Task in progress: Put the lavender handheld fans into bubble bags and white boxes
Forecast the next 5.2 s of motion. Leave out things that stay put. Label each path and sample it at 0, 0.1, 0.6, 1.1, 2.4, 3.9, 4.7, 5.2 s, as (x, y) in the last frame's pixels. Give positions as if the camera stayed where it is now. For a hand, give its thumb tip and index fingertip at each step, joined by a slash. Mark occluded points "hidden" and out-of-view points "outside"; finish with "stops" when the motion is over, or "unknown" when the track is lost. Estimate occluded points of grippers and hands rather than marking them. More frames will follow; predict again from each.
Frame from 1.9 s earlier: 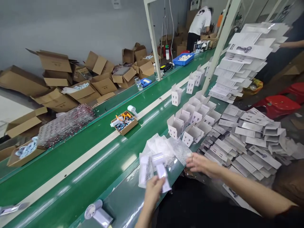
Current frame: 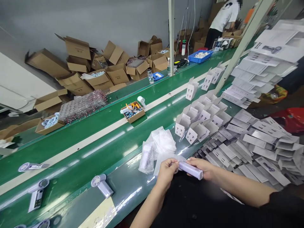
lavender handheld fan: (189, 170) (189, 170) (186, 157) (173, 144) (182, 123) hidden hidden hidden
lavender handheld fan: (102, 186) (102, 186) (102, 186) (102, 186) (102, 186) (102, 186) (102, 186) (121, 170)
clear bubble bag: (166, 163) (166, 165) (185, 158) (171, 144) (181, 123) hidden hidden hidden
small white product box: (181, 125) (181, 125) (181, 125) (181, 125) (180, 123) (174, 88) (190, 85) (190, 85)
small white product box: (196, 133) (196, 133) (196, 133) (196, 133) (196, 133) hidden (181, 118) (179, 125)
left hand: (179, 162)/(180, 163) (183, 165)/(183, 167) (180, 162)/(174, 152) (165, 140)/(159, 137) (178, 123)/(178, 119) (173, 95)/(170, 97) (146, 105)/(145, 107) (129, 171)/(123, 176)

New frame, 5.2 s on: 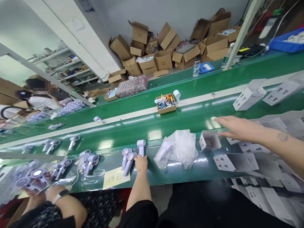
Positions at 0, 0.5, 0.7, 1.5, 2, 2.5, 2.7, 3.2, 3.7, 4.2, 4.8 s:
lavender handheld fan: (142, 149) (172, 159) (203, 176) (203, 183) (201, 176) (191, 173) (192, 167) (195, 167) (196, 174) (198, 171) (196, 169)
clear bubble bag: (186, 148) (186, 148) (186, 148) (188, 150) (186, 149) (177, 152) (174, 154) (184, 157) (185, 155) (187, 156) (193, 164)
left hand: (147, 155)/(142, 155) (173, 166)/(173, 169) (181, 153)/(183, 157) (193, 145)/(191, 141) (182, 141)/(185, 143) (173, 157)/(176, 159) (175, 169)/(180, 172) (187, 166)/(188, 165) (184, 158)/(185, 159) (183, 159)/(186, 161) (189, 160)/(188, 163)
right hand: (219, 135)/(214, 122) (189, 161)/(187, 161) (198, 167)/(197, 160) (202, 175)/(201, 174) (204, 178)/(198, 168) (195, 172)/(187, 167) (195, 164)/(188, 164) (198, 164)/(186, 162) (199, 176)/(189, 159) (194, 165)/(196, 161) (204, 169)/(211, 175)

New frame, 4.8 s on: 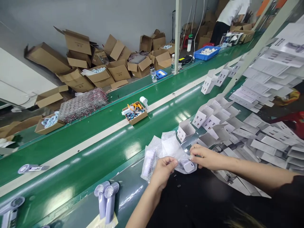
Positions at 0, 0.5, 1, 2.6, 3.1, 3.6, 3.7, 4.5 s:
lavender handheld fan: (184, 162) (178, 153) (186, 126) hidden hidden hidden hidden hidden
lavender handheld fan: (111, 201) (111, 201) (111, 201) (115, 191) (185, 153) (197, 163) (194, 162) (190, 156)
clear bubble bag: (181, 159) (177, 152) (185, 126) hidden hidden hidden hidden hidden
clear bubble bag: hidden hidden hidden (171, 151) (171, 151) (168, 146) stops
small white product box: (186, 130) (186, 133) (184, 126) (183, 100) stops
left hand: (176, 158)/(176, 161) (173, 146)/(171, 144) (181, 126)/(179, 125) (122, 188)/(121, 194) (163, 142)/(166, 143) (160, 135)/(161, 136) (164, 137)/(163, 135) (164, 145)/(167, 146)
right hand: (190, 159)/(196, 161) (186, 130)/(185, 126) (191, 126)/(187, 124) (168, 99)/(167, 94) (180, 151)/(180, 150) (192, 160)/(192, 159) (190, 158)/(191, 156) (191, 153)/(186, 152)

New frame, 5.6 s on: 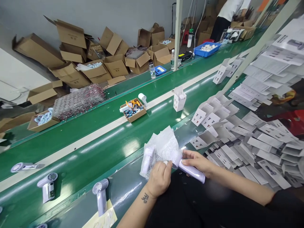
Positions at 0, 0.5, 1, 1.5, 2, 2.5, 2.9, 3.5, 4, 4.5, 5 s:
lavender handheld fan: (189, 167) (188, 165) (187, 156) (187, 150) (197, 134) (186, 138) (193, 138) hidden hidden hidden hidden
lavender handheld fan: (101, 195) (101, 195) (101, 195) (101, 195) (101, 195) (101, 195) (101, 195) (101, 195) (101, 195) (99, 193) (180, 149)
clear bubble bag: (170, 152) (174, 151) (184, 157) (185, 149) (196, 134) (184, 137) (191, 136) hidden hidden hidden hidden
small white product box: (203, 139) (203, 139) (203, 139) (203, 139) (196, 143) (193, 139) (190, 140) (182, 136) (172, 104) (177, 100) (177, 100)
left hand: (168, 168)/(171, 162) (179, 157)/(181, 158) (183, 159)/(178, 144) (179, 146)/(177, 144) (194, 135)/(190, 130) (177, 132)/(173, 131) (190, 135)/(187, 131) (189, 140)/(190, 139) (126, 159)/(128, 159) (111, 191)/(109, 197) (163, 143)/(168, 147)
right hand: (183, 163)/(178, 154) (184, 156)/(186, 157) (195, 157)/(197, 158) (215, 144)/(216, 138) (203, 147)/(199, 146) (200, 142)/(193, 133) (196, 150)/(193, 136) (190, 142)/(190, 131) (176, 105)/(174, 96) unknown

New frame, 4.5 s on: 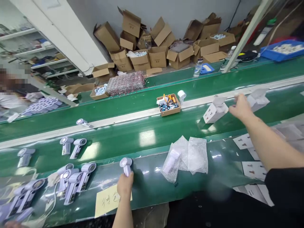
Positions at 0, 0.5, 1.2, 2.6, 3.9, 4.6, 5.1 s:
lavender handheld fan: (126, 168) (224, 171) (248, 177) (273, 221) outside outside hidden
clear bubble bag: (198, 155) (198, 155) (200, 162) (225, 175) outside (296, 173) hidden
small white product box: (255, 170) (255, 170) (255, 170) (255, 170) (260, 158) (270, 171) (274, 173)
left hand: (134, 170)/(131, 174) (196, 151)/(199, 157) (196, 145)/(194, 139) (248, 198)/(250, 202) (286, 159)/(266, 142) (282, 169)/(279, 159) (280, 180)/(286, 171)

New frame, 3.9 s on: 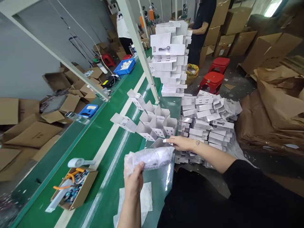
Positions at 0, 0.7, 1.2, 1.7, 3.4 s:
lavender fan in a bubble bag: outside outside outside outside (135, 183)
clear bubble bag: (149, 159) (155, 155) hidden hidden hidden
small white product box: (161, 144) (164, 151) (164, 153) (135, 157) (114, 144)
small white product box: (146, 132) (146, 132) (146, 132) hidden (156, 160)
left hand: (142, 160)/(136, 153) (156, 155)/(152, 151) (164, 159)/(160, 151) (143, 191)/(143, 185) (131, 195)/(131, 193)
right hand: (173, 147)/(164, 142) (170, 158)/(165, 147) (169, 160)/(161, 148) (139, 161)/(133, 152) (154, 170)/(150, 168)

